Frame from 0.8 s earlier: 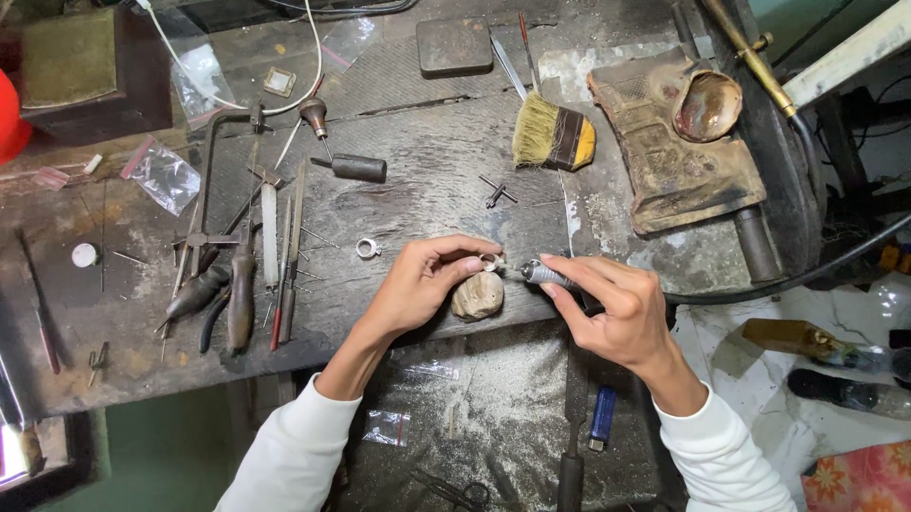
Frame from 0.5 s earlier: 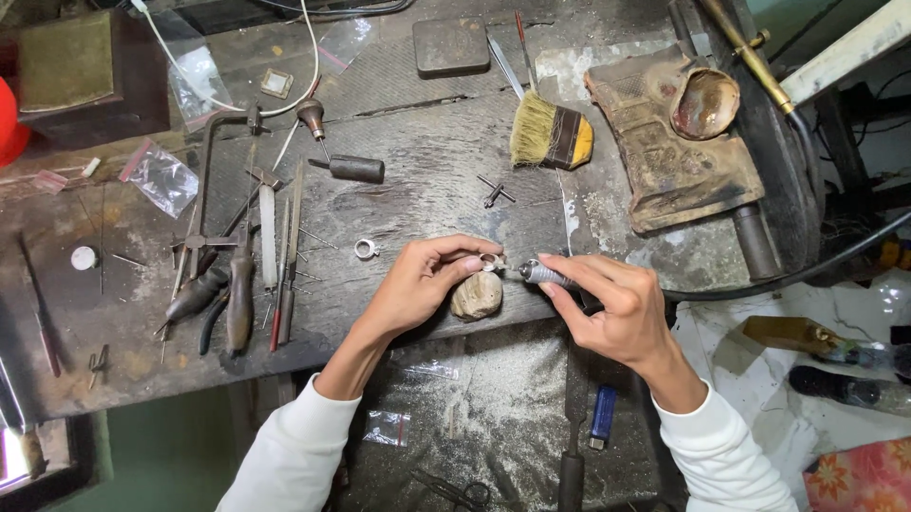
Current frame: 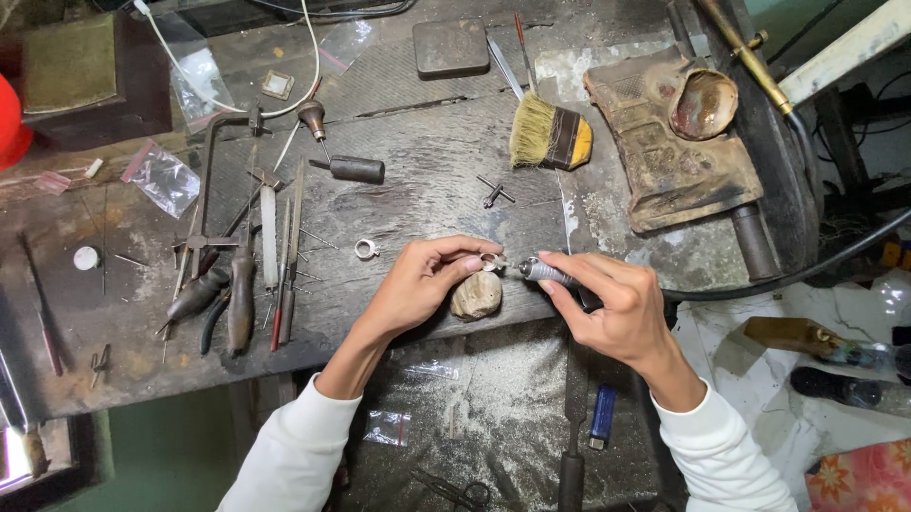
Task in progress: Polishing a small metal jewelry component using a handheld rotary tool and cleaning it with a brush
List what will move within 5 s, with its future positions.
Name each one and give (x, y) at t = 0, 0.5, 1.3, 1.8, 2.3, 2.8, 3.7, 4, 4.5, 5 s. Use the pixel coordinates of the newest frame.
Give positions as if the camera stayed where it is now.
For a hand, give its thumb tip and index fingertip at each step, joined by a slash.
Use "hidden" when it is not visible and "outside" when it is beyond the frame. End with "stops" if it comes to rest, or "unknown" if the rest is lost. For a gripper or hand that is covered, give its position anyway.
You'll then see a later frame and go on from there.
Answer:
left hand: (482, 259)/(501, 246) (483, 259)/(502, 246) (483, 259)/(502, 246) (483, 258)/(502, 247) (483, 258)/(502, 247) (482, 258)/(503, 247) (481, 258)/(502, 244) (481, 259)/(499, 244) (478, 262)/(495, 249) (474, 262)/(484, 254)

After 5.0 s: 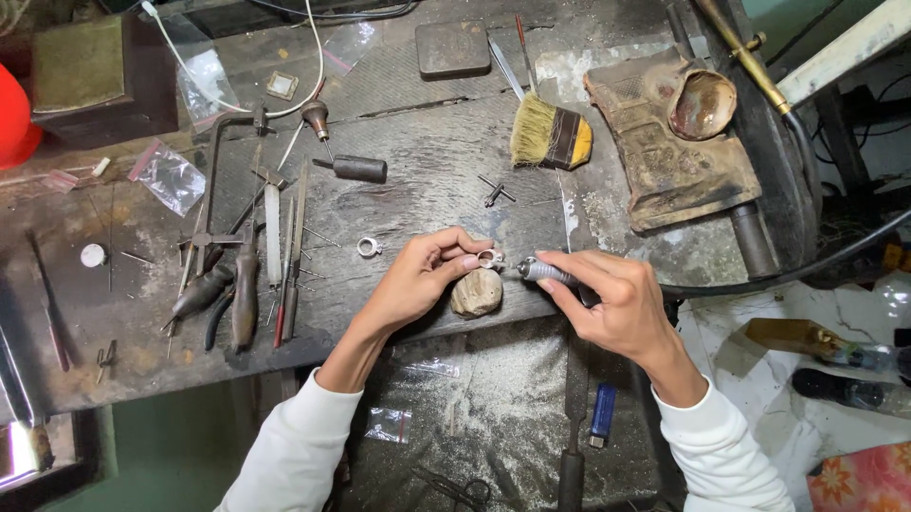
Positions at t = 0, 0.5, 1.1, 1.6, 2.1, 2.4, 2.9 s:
left hand: (475, 260)/(485, 252) (476, 261)/(481, 255) (478, 263)/(482, 254) (486, 259)/(482, 226) (490, 264)/(484, 240) (490, 264)/(483, 244) (488, 266)/(471, 254)

